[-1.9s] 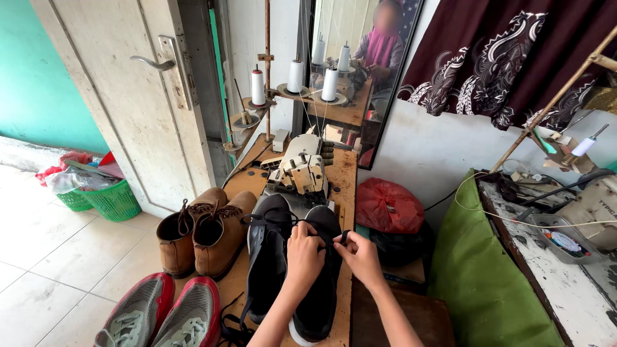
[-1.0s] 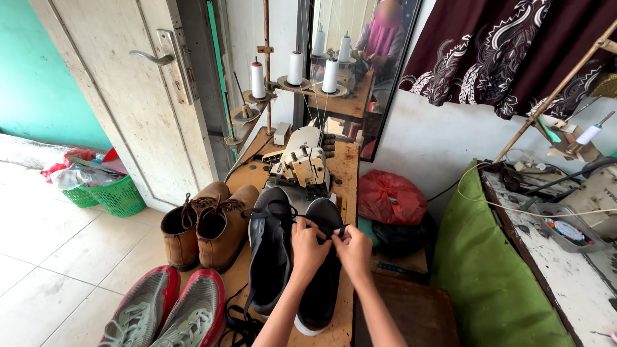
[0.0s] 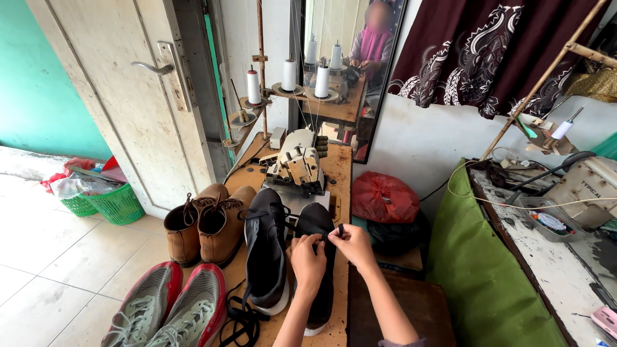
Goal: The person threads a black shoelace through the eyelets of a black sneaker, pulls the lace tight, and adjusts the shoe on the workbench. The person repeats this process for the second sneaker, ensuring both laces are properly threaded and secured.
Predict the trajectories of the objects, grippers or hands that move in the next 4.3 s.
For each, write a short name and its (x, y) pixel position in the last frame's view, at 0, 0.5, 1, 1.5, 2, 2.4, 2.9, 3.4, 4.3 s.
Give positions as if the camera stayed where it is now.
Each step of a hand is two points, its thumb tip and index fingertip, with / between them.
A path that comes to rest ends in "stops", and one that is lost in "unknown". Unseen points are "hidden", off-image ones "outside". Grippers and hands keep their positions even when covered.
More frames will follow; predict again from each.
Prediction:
black shoelace: (330, 235) (320, 235) (320, 237) (324, 238) (325, 234) (329, 239) (329, 242) (314, 239) (310, 216)
left hand: (321, 243)/(319, 237) (321, 244)/(321, 239) (321, 243)/(321, 240) (319, 246)/(321, 240) (318, 242)/(320, 237) (320, 242)/(321, 235) (324, 241)/(321, 240) (308, 236)/(305, 242) (295, 187)/(305, 183)
right hand: (331, 236)/(332, 236) (327, 233)/(334, 234) (324, 235)/(326, 236) (330, 237)/(330, 239) (326, 236)/(329, 239) (328, 262)/(340, 236) (333, 252)/(340, 248) (329, 251)/(334, 238) (317, 226)/(322, 220)

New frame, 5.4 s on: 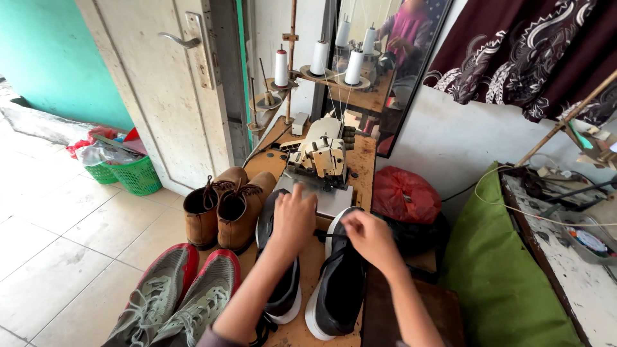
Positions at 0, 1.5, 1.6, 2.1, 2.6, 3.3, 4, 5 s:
black sneaker with white sole: (338, 277) (338, 277) (338, 277) (338, 277) (338, 277) (338, 277) (333, 261) (332, 261)
black shoelace: (328, 234) (287, 213) (295, 204) (299, 233) (336, 220) (331, 227) stops
left hand: (308, 207)/(312, 202) (277, 239)/(270, 235) (272, 234)/(268, 233) (280, 213)/(285, 219) (333, 223)/(335, 225) (328, 220)/(329, 218) (327, 226)/(321, 225) (329, 224)/(327, 220)
right hand: (343, 228)/(341, 222) (311, 188)/(309, 185) (335, 171)/(334, 166) (332, 201)/(329, 200) (338, 227)/(336, 233) (363, 222)/(369, 216) (328, 243)/(339, 238) (323, 241)/(334, 238)

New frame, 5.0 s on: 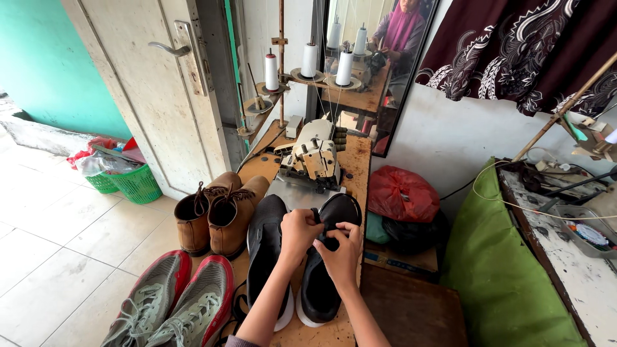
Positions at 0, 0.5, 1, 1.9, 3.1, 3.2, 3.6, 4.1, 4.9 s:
black shoelace: (322, 227) (327, 227) (327, 230) (329, 230) (314, 225) (315, 224) (320, 229) (325, 233) (312, 217)
left hand: (321, 225)/(318, 221) (320, 228)/(318, 227) (321, 226)/(315, 223) (329, 232)/(319, 230) (314, 230)/(310, 228) (316, 227)/(311, 226) (325, 231)/(307, 229) (319, 229)/(311, 228) (310, 184)/(308, 182)
right hand: (314, 243)/(326, 239) (315, 240)/(322, 237) (319, 235)/(326, 233) (323, 236)/(329, 228) (319, 237)/(321, 231) (321, 236)/(322, 232) (326, 237)/(327, 237) (360, 232)/(357, 232) (344, 233)/(344, 233)

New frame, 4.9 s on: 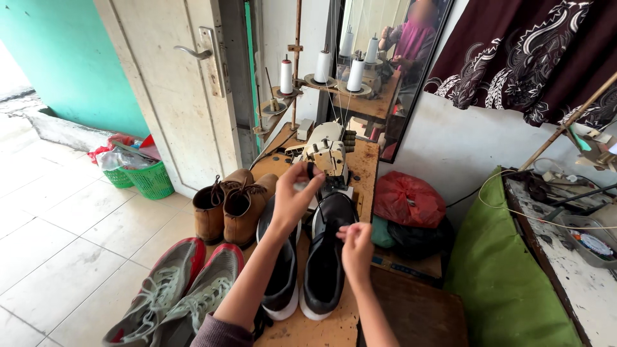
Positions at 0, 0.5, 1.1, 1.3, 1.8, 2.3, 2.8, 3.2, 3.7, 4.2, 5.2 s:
black sneaker with white sole: (326, 256) (328, 255) (329, 255) (329, 255) (325, 256) (367, 305) (369, 290) (346, 275) (346, 277) (346, 276) (335, 282)
black shoelace: (321, 209) (326, 243) (334, 218) (334, 215) (358, 201) (327, 257) (333, 249) (314, 243) (337, 238) (342, 246) (341, 272)
left hand: (321, 176)/(319, 174) (312, 299)/(321, 296) (311, 206)/(315, 198) (315, 205)/(313, 198) (347, 197)/(352, 191) (352, 199)/(360, 176) (325, 197)/(338, 188) (317, 192)/(316, 190) (339, 242)/(338, 239) (341, 250)/(328, 251) (341, 290)/(336, 294)
right hand: (350, 227)/(350, 228) (346, 235)/(345, 236) (354, 204)/(359, 200) (369, 205)/(370, 206) (331, 250)/(343, 233) (382, 285)/(378, 277) (390, 276)/(387, 267) (366, 264)/(364, 255) (362, 250)/(361, 246) (352, 263)/(364, 255) (350, 259)/(359, 253)

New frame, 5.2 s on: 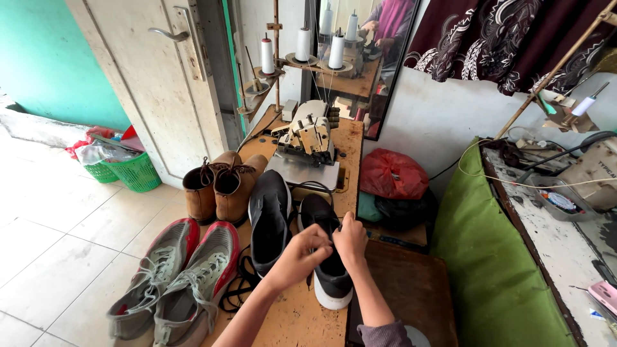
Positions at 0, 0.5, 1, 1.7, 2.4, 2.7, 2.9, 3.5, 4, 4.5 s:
black sneaker with white sole: (326, 251) (324, 243) (326, 248) (332, 252) (329, 227) (332, 219) (326, 223) (329, 221) (327, 211) (328, 209)
black shoelace: (329, 233) (337, 263) (317, 269) (317, 222) (341, 203) (368, 201) (314, 187) (318, 162) (328, 151) (316, 181)
left hand: (330, 249)/(325, 253) (332, 289)/(324, 307) (299, 270)/(301, 270) (318, 221)/(309, 223) (316, 208)/(295, 184) (316, 198)/(302, 173) (312, 199)/(307, 169) (329, 140)/(319, 148) (335, 136)/(328, 141) (319, 186)/(314, 154)
right hand: (339, 227)/(347, 221) (339, 225)/(347, 221) (335, 229)/(341, 224) (318, 217)/(321, 218) (394, 205)/(393, 210) (442, 212)/(439, 219) (384, 269)/(392, 268) (335, 204)/(342, 193) (335, 195)/(336, 185) (333, 196)/(330, 186)

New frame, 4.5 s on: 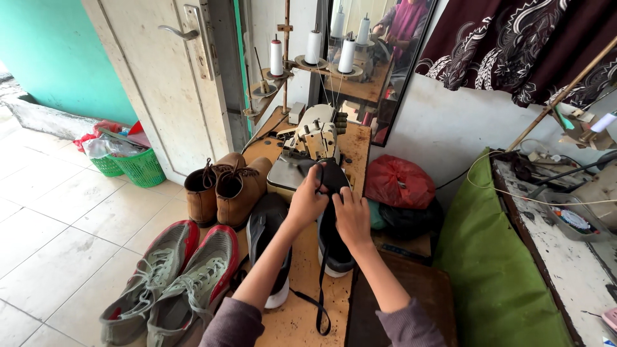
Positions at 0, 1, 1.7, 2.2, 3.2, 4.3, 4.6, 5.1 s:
black sneaker with white sole: (334, 220) (340, 219) (336, 219) (333, 225) (333, 247) (321, 235) (319, 218) (313, 215)
black shoelace: (323, 191) (340, 188) (338, 181) (335, 194) (343, 231) (326, 196) (309, 191) (309, 208)
left hand: (326, 196)/(322, 163) (336, 180)/(349, 166) (333, 171)/(336, 169) (329, 180)/(335, 181) (328, 201)/(327, 184) (325, 147)/(332, 143) (294, 187)/(302, 165) (305, 228)/(290, 207)
right hand: (340, 207)/(337, 196) (334, 216)/(338, 214) (335, 202)/(341, 207) (335, 209)/(338, 210) (349, 262)/(350, 264) (336, 201)/(337, 215) (345, 207)/(351, 207) (315, 224)/(322, 223)

